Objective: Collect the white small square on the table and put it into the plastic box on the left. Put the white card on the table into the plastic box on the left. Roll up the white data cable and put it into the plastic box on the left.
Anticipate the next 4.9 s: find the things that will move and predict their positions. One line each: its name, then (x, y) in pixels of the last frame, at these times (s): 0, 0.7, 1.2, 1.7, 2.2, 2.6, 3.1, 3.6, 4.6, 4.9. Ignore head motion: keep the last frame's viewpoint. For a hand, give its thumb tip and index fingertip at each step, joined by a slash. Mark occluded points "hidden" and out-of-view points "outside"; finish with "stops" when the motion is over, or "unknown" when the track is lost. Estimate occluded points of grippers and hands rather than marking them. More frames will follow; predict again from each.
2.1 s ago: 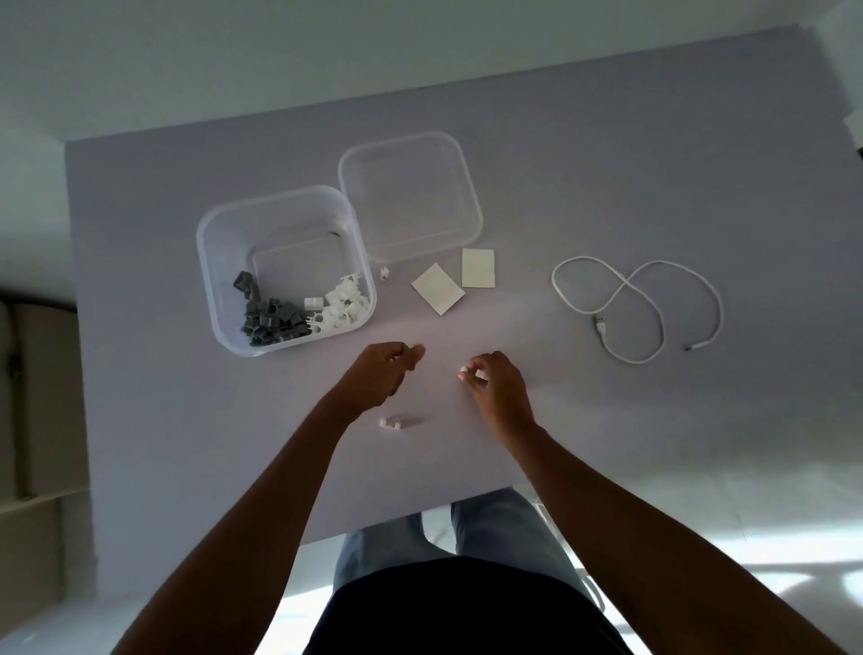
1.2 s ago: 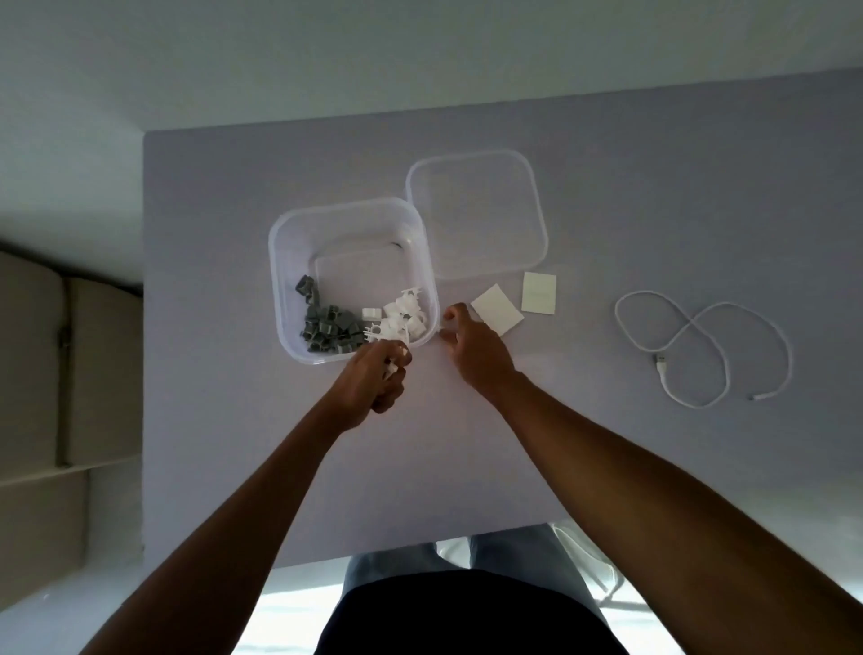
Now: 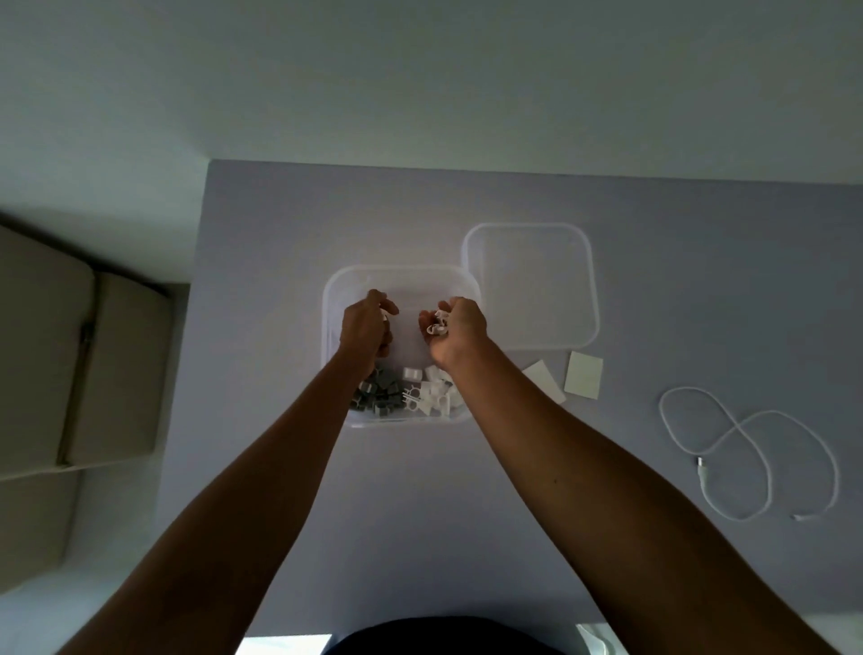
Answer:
bunch of small white plastic pieces: (386, 317) (432, 314) (432, 314) (432, 314) (432, 314) hidden hidden hidden hidden hidden
white card: (543, 381) (543, 381) (543, 381) (547, 387) (545, 401) (433, 311) (366, 305) (370, 314) stops
white card: (584, 375) (584, 375) (582, 369) (595, 403) (611, 402) (537, 317) (418, 310) (403, 319) stops
white data cable: (740, 436) (740, 436) (740, 436) (740, 436) (740, 436) (740, 436) (740, 436) (740, 436) (744, 437) (778, 449)
left hand: (382, 298)/(398, 314) (420, 286)/(423, 308) (427, 293)/(417, 296) (564, 407)/(546, 366) (551, 394)/(545, 388) (434, 319)/(440, 329) (354, 320)/(366, 323) (386, 317)/(364, 309) (682, 462)/(676, 460) (698, 470)/(702, 452)
right hand: (443, 310)/(438, 302) (475, 322)/(462, 316) (563, 385)/(583, 368) (587, 416)/(615, 392) (616, 408)/(619, 405) (546, 321)/(543, 320) (420, 330)/(419, 322) (455, 324)/(446, 317) (719, 493)/(717, 484) (776, 473)/(768, 455)

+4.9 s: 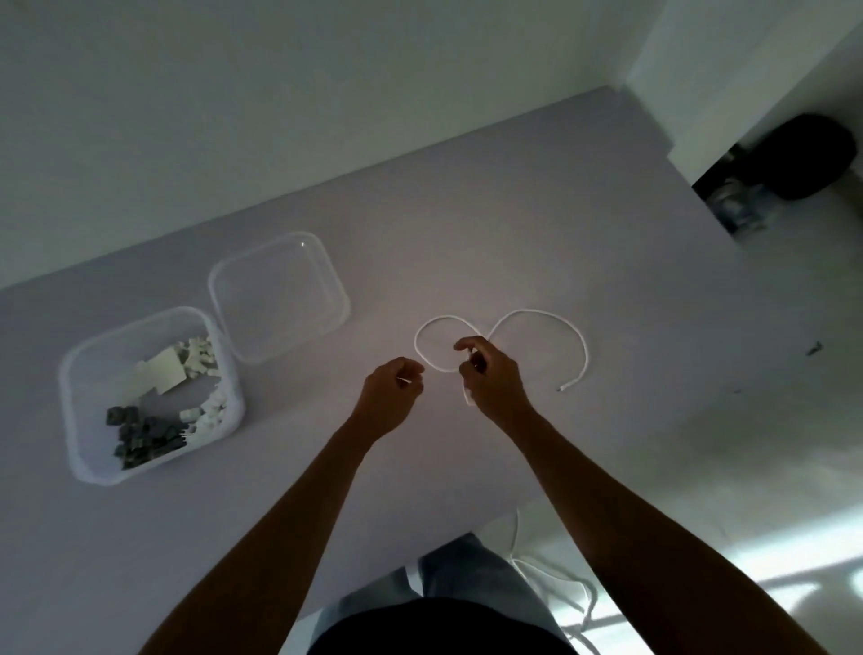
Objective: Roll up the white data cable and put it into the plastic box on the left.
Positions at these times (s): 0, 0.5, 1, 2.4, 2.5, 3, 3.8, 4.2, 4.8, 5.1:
white data cable: (488, 340) (383, 272) (238, 144) outside outside outside outside outside outside outside
left hand: (423, 386)/(424, 369) (348, 288)/(362, 299) (235, 264)/(247, 329) outside outside outside outside outside outside outside
right hand: (468, 360)/(458, 349) (391, 281)/(404, 304) (267, 58)/(242, 78) outside outside outside outside outside outside outside

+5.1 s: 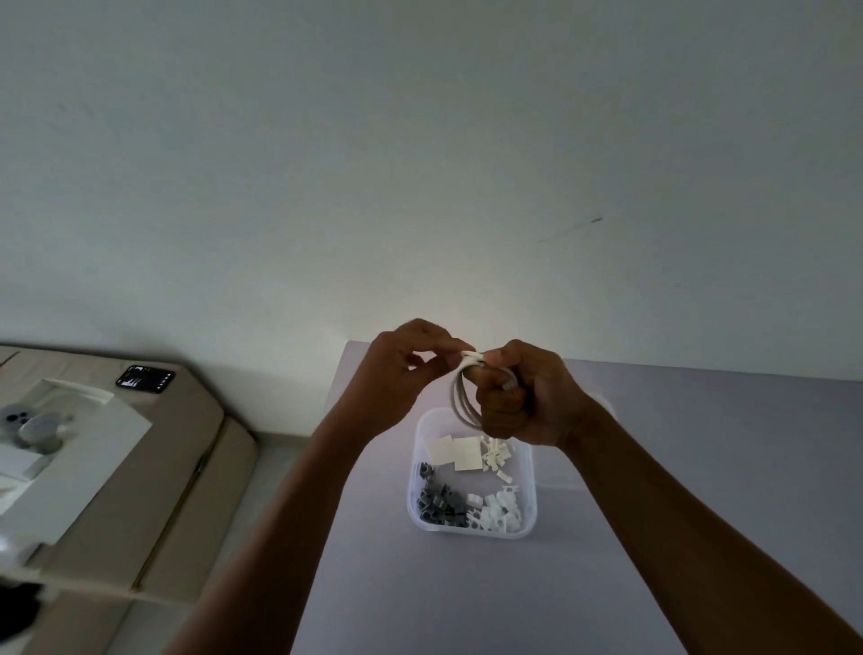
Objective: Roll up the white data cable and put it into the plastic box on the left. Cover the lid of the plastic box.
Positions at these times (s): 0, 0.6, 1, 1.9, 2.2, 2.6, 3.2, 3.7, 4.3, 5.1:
white data cable: (475, 386) (480, 377) (474, 396) (475, 482) stops
clear plastic lid: (574, 434) (574, 434) (574, 434) (574, 434) (574, 434) (626, 462) (621, 425) (490, 453) (479, 458) (569, 415)
clear plastic box: (472, 473) (472, 473) (472, 473) (472, 473) (472, 473) (472, 473) (472, 473) (472, 473) (473, 473) (558, 429)
left hand: (455, 361)/(469, 349) (465, 372)/(474, 368) (450, 387)/(462, 389) (453, 463)/(451, 462) (535, 419)/(540, 415) (579, 470)/(553, 456) (561, 422)/(536, 402) (435, 452)/(420, 446) (429, 461)/(417, 456) (516, 417)/(507, 416)
right hand: (476, 367)/(502, 381) (481, 368)/(498, 388) (477, 383)/(475, 382) (517, 452)/(508, 455) (602, 464)/(594, 454) (658, 497)/(663, 485) (652, 458)/(676, 447) (525, 472)/(544, 454) (522, 477)/(539, 462) (606, 438)/(624, 431)

